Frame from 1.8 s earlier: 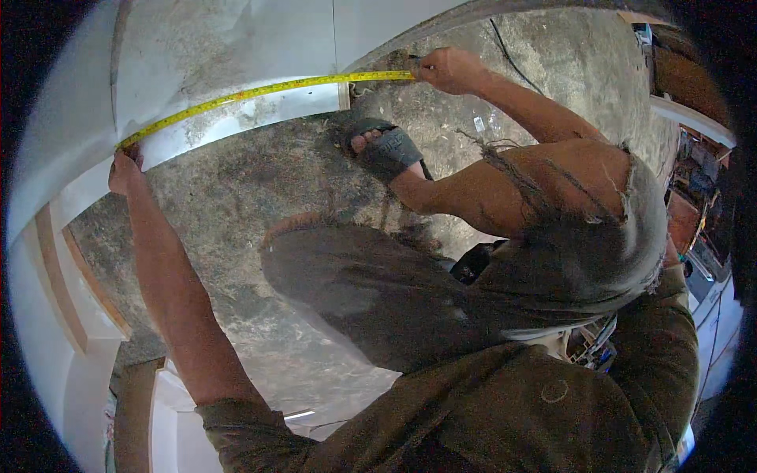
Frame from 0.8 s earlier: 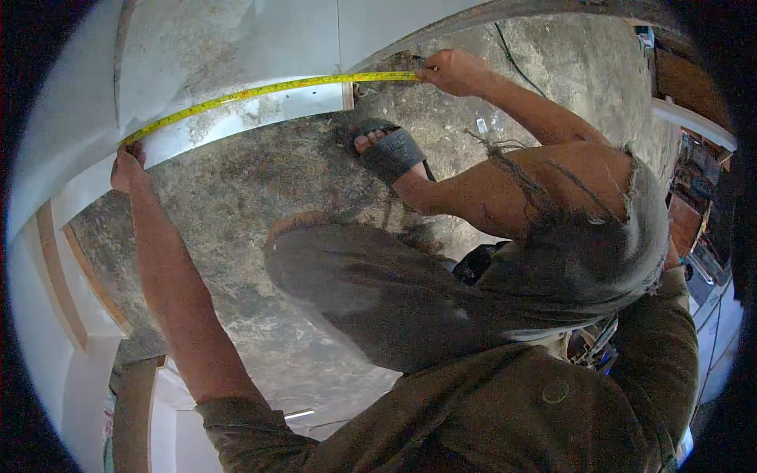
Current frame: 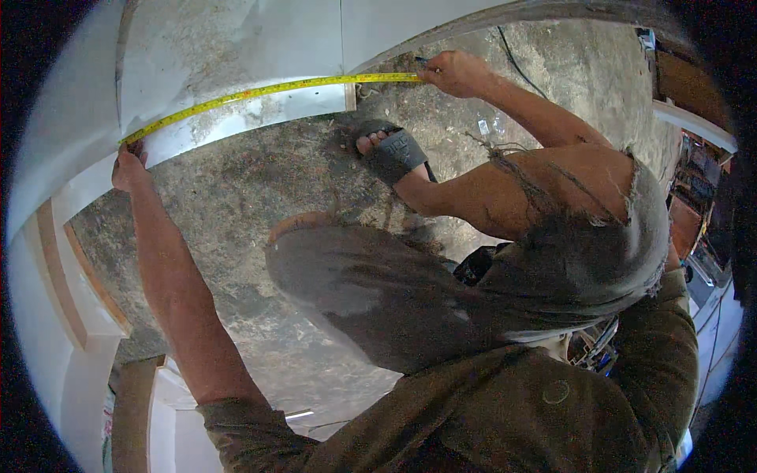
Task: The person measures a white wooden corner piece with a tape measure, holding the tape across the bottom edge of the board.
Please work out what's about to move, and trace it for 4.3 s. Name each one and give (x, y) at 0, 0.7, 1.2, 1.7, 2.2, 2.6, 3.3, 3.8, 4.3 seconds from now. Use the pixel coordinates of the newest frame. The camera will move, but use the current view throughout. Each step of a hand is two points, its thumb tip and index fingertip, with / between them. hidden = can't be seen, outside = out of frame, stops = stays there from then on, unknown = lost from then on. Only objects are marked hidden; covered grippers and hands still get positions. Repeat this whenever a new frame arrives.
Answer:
blue tape measure with yellow blade: (415, 78) (414, 79) (411, 116) (426, 155) (341, 167) (263, 211) (292, 232) (301, 216) (292, 215)
left hand: (124, 144)/(129, 143) (125, 144)/(133, 144) (127, 142)/(136, 141) (179, 180)/(183, 173) (244, 194)/(255, 180) (236, 192)/(238, 188) (286, 193)/(282, 196) (290, 191)/(289, 194) (271, 183)/(273, 179)
right hand: (423, 76)/(434, 73) (424, 81)/(432, 77) (411, 122)/(414, 113) (435, 144)/(435, 133) (353, 167)/(347, 154) (231, 193)/(232, 175) (278, 80)/(282, 99) (299, 111)/(305, 127) (277, 158)/(272, 158)

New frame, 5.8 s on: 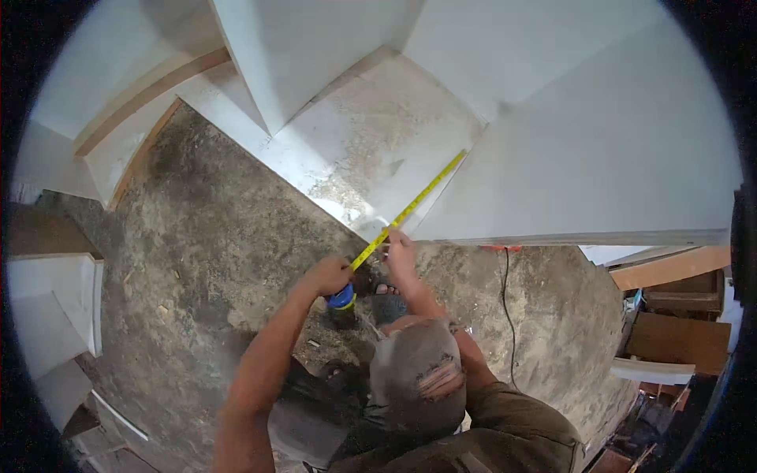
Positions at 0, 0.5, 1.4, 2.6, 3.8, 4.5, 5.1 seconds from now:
blue tape measure with yellow blade: (342, 297) (382, 260) (357, 275) (394, 284) stops
left hand: (351, 272)/(346, 275) (386, 237)/(383, 244) (365, 250)/(360, 257) (393, 257)/(386, 263) stops
right hand: (392, 227)/(381, 232) (399, 263)/(388, 266) (396, 213)/(388, 213) (400, 283)/(403, 285) (391, 285)/(401, 276) stops

